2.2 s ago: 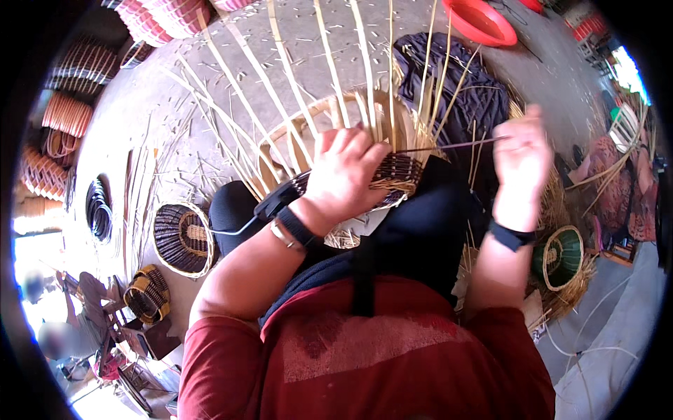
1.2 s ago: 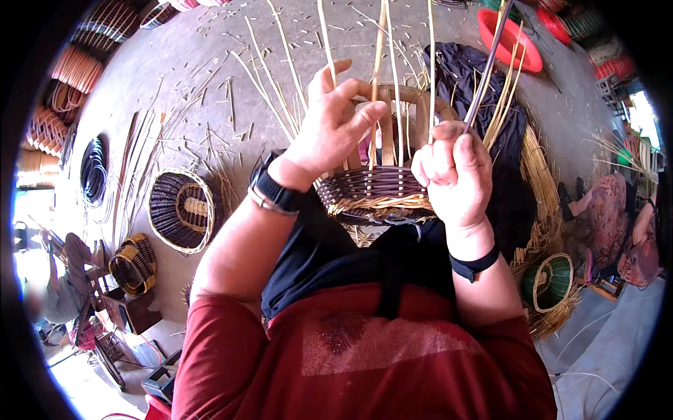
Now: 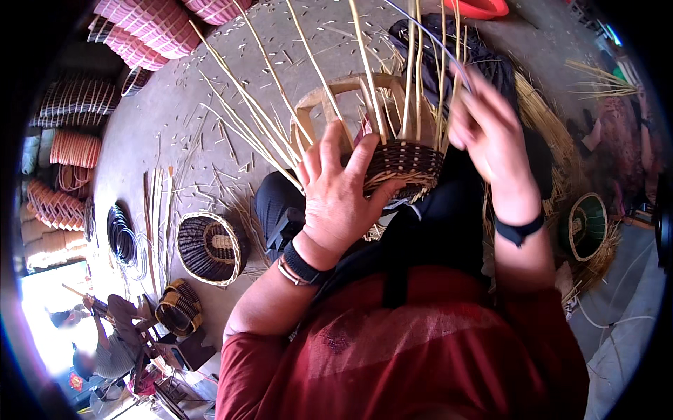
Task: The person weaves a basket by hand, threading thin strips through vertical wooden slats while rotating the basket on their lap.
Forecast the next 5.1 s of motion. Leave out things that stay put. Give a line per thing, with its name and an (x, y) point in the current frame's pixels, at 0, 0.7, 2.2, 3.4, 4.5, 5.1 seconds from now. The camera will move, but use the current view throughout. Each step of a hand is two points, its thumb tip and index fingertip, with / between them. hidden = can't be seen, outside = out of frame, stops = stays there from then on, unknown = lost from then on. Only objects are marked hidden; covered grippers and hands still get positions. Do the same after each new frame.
partly woven basket on wooden form: (370, 145) (369, 142) (320, 174) (338, 160) (336, 166) (341, 167)
dark purple weaving strip: (447, 52) (428, 20) (373, 41) (371, 110) (386, 72) (386, 140)
left hand: (405, 192)/(379, 143) (408, 195)/(404, 131) (318, 225)/(288, 179) (376, 196)/(375, 146) (356, 216)/(329, 174) (387, 209)/(372, 166)
right hand: (479, 104)/(460, 71) (412, 50)/(406, 46) (392, 91)/(356, 95) (401, 96)/(390, 98) (408, 110)/(388, 110) (380, 96)/(389, 49)

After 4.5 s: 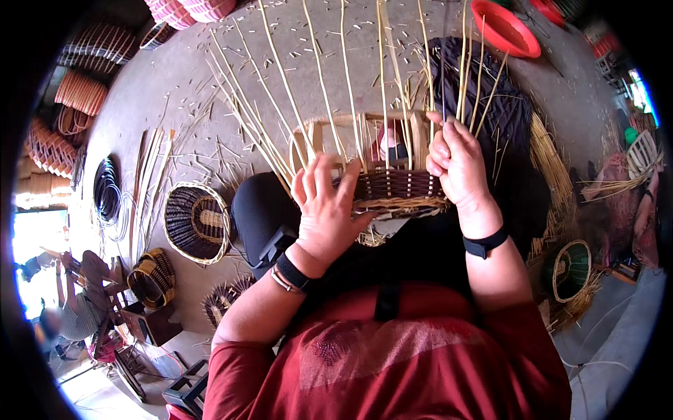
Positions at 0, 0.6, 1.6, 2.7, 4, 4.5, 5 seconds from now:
partly woven basket on wooden form: (372, 168) (375, 170) (387, 161) (391, 176) (412, 151) (398, 152) (351, 177)
dark purple weaving strip: (443, 89) (427, 154) (483, 179) (326, 26) (489, 108) (513, 148) (386, 96)
left hand: (380, 222)/(365, 174) (412, 220)/(407, 176) (426, 213)/(441, 169) (410, 221)/(393, 167) (451, 194)/(468, 167) (450, 205)/(467, 185) (346, 233)/(328, 199)
right hand: (455, 130)/(435, 125) (431, 110)/(450, 68) (531, 163)/(516, 146) (376, 76)/(364, 44) (496, 119)/(490, 107) (526, 169)/(517, 161) (413, 137)/(395, 143)

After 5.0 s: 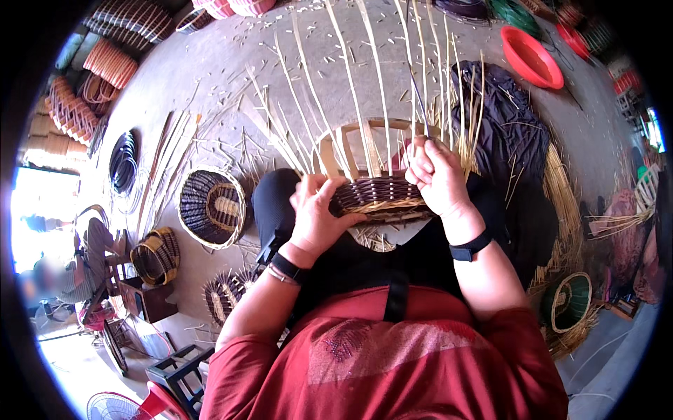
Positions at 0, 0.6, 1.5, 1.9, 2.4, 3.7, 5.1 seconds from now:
partly woven basket on wooden form: (376, 176) (386, 165) (404, 163) (408, 160) (402, 163) (409, 158) (415, 167)
dark purple weaving strip: (420, 105) (405, 84) (483, 130) (509, 125) (435, 89) (514, 131) (498, 94)
left hand: (365, 229)/(352, 194) (403, 220)/(403, 177) (422, 218)/(435, 184) (431, 194)/(421, 164) (443, 218)/(453, 169) (436, 178)/(443, 150) (403, 208)/(375, 150)
right hand: (440, 146)/(423, 149) (400, 101)/(415, 61) (486, 155)/(486, 140) (509, 161)/(490, 149) (450, 118)/(446, 108) (515, 175)/(500, 162) (506, 147)/(488, 135)

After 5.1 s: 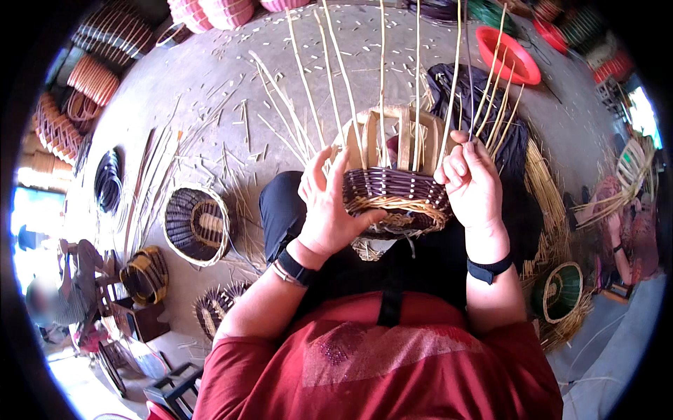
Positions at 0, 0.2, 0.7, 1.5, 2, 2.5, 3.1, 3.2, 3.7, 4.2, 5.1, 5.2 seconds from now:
partly woven basket on wooden form: (391, 176) (400, 168) (406, 167) (429, 174) (442, 173) (414, 163) (403, 166) (394, 163) (368, 190) (348, 197) (366, 182) (370, 182)
dark purple weaving strip: (470, 100) (474, 100) (515, 111) (542, 172) (481, 214) (509, 129) (488, 126) (504, 128) (363, 121) (328, 96) (332, 69) (328, 52)
left hand: (382, 217)/(351, 162) (426, 227)/(408, 165) (416, 218)/(412, 165) (461, 159)/(459, 125) (476, 171)/(502, 133) (444, 202)/(461, 182) (434, 211)/(459, 183) (427, 213)/(459, 181) (362, 232)/(334, 185) (360, 243)/(334, 199) (407, 228)/(374, 176) (404, 227)/(374, 177)
right hand: (480, 151)/(461, 141) (479, 147)/(463, 138) (509, 154)/(505, 125) (539, 206)/(524, 186) (523, 209)/(515, 200) (500, 141)/(521, 128) (484, 151)/(478, 142) (504, 147)/(502, 153) (458, 97)/(445, 73) (339, 143)/(321, 128) (360, 106)/(356, 100) (367, 104)/(363, 91)

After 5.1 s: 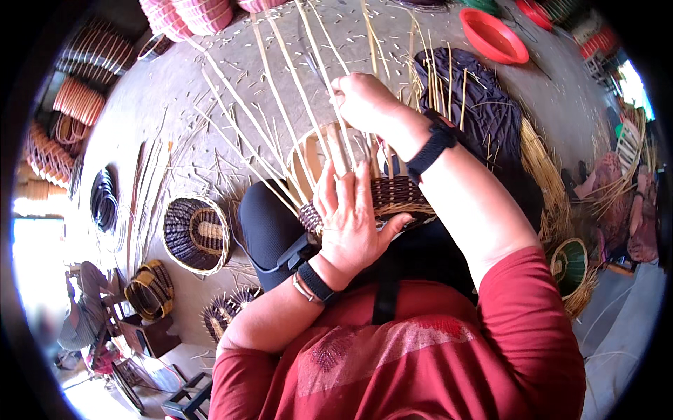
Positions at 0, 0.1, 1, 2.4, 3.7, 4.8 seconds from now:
partly woven basket on wooden form: (363, 178) (367, 178) (367, 176) (365, 183) (376, 177) (363, 178)
dark purple weaving strip: (318, 65) (312, 48) (373, 57) (393, 151) (516, 168) (384, 81)
left hand: (409, 222)/(371, 171) (405, 221)/(371, 173) (396, 209)/(403, 175) (395, 222)/(385, 177) (410, 219)/(429, 190) (297, 20)/(291, 17)
right hand: (349, 101)/(345, 94) (357, 97)/(351, 85) (394, 107)/(393, 84) (399, 113)/(397, 99) (516, 184)/(512, 179) (431, 164)/(413, 172)

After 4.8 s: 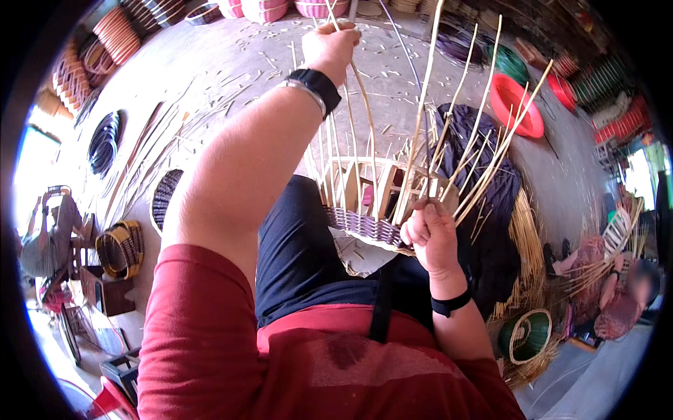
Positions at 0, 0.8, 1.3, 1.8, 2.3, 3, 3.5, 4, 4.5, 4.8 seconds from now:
partly woven basket on wooden form: (379, 205) (377, 201) (374, 200) (373, 207) (376, 207) (384, 215) (387, 212) (398, 215) (405, 213) (414, 209)
dark purple weaving strip: (425, 126) (407, 132) (391, 151) (407, 164) (404, 155) (433, 159) (409, 96) (466, 178) (498, 198) (454, 234)
left hand: (367, 44)/(362, 38) (394, 69)/(385, 63) outside (354, 170)/(359, 113) (370, 247)/(385, 207) (382, 261)/(379, 214) (395, 262)/(395, 228) (415, 272)/(429, 221) (406, 266)/(432, 228) (422, 280)/(456, 226)
right hand: (442, 210)/(424, 213) (423, 211)/(408, 225) (416, 221)/(404, 237) (424, 216)/(409, 230) (417, 203)/(398, 215) (449, 198)/(432, 196) (416, 140)/(420, 105) (476, 153)/(471, 137) (501, 241)/(495, 220) (482, 233)/(476, 226)

